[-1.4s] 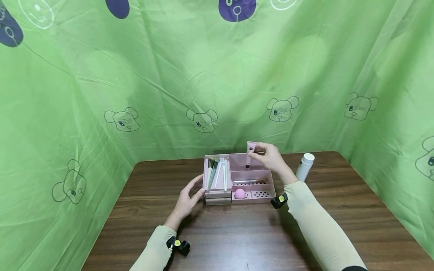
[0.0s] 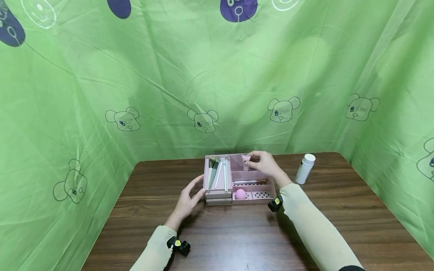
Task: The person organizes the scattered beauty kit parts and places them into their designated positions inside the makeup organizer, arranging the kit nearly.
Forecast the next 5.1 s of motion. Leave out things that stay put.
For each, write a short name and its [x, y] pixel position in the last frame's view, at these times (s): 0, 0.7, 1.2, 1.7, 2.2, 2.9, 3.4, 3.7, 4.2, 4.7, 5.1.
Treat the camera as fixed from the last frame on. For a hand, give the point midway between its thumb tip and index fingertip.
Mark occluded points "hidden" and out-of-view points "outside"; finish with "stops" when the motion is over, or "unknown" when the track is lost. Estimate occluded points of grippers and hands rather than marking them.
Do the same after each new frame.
right hand: [245, 161] [246, 160] [250, 159] [255, 158] [262, 154] [281, 150] [293, 147] [299, 147] [305, 150] [308, 154] [309, 155]

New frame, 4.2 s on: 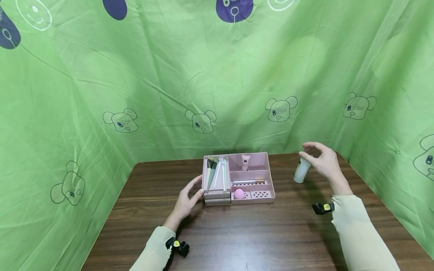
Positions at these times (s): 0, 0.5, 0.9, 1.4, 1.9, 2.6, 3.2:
white bottle: [302, 169] [302, 169] [302, 169] [302, 169] [304, 170] [295, 159] [276, 149]
right hand: [302, 149] [306, 153] [307, 154] [308, 158] [307, 164] [299, 152] [278, 142]

